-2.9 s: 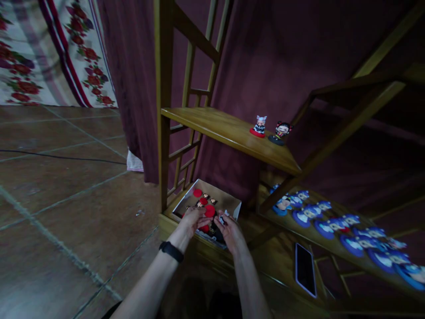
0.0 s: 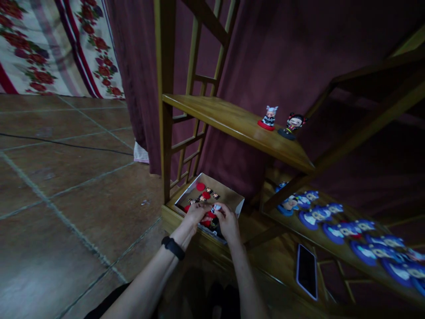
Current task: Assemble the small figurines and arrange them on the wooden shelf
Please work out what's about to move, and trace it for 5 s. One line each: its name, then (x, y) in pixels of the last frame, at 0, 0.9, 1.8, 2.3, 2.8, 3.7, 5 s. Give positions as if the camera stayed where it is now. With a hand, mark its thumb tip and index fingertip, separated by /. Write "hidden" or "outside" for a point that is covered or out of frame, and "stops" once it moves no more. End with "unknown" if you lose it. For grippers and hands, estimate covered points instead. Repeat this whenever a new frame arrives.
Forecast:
red round base: (211, 214) (211, 209) (220, 198) (218, 202) (214, 222) (211, 297) (206, 298)
white-haired cat-eared figurine: (216, 209) (214, 201) (218, 204) (216, 206) (215, 214) (213, 280) (208, 284)
left hand: (215, 206)/(212, 210) (215, 204)/(214, 203) (216, 199)/(218, 195) (217, 202)/(217, 200) (213, 215)/(214, 211) (213, 286)/(211, 282) (213, 301)/(210, 282)
right hand: (217, 213)/(213, 206) (217, 207)/(217, 203) (225, 204)/(226, 197) (223, 205)/(222, 201) (222, 222)/(220, 215) (218, 301)/(216, 282) (210, 296)/(214, 281)

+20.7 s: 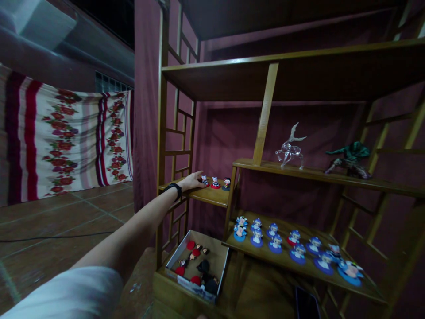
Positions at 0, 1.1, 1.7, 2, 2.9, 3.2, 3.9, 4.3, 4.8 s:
dark round base: (205, 264) (205, 264) (205, 264) (205, 264) (201, 257) (192, 259) stops
black-haired figurine: (207, 277) (207, 277) (207, 277) (207, 277) hidden hidden (204, 260) (202, 250) (201, 249)
left hand: (209, 187)/(205, 171) (173, 219)/(171, 205) (189, 263)/(192, 254) (190, 254)/(191, 252) (196, 254)/(196, 257) (190, 261)/(192, 254) (189, 259)/(190, 254) (191, 256)/(191, 255) (191, 254)/(190, 257)

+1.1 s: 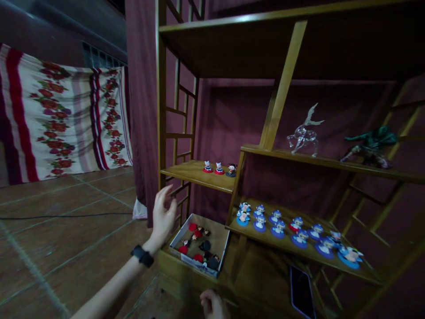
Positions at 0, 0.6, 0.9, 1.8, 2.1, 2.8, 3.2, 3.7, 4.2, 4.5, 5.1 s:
dark round base: (207, 245) (207, 245) (207, 245) (203, 238) (194, 240) stops
black-haired figurine: (208, 256) (208, 256) (208, 256) hidden hidden (206, 240) (204, 232) (203, 231) (202, 232) stops
left hand: (176, 202)/(174, 188) (192, 243)/(194, 235) (192, 235)/(193, 233) (199, 235)/(199, 238) (193, 241)/(194, 235) (191, 239)/(192, 235) (194, 237)/(193, 236) (194, 235)/(192, 238) stops

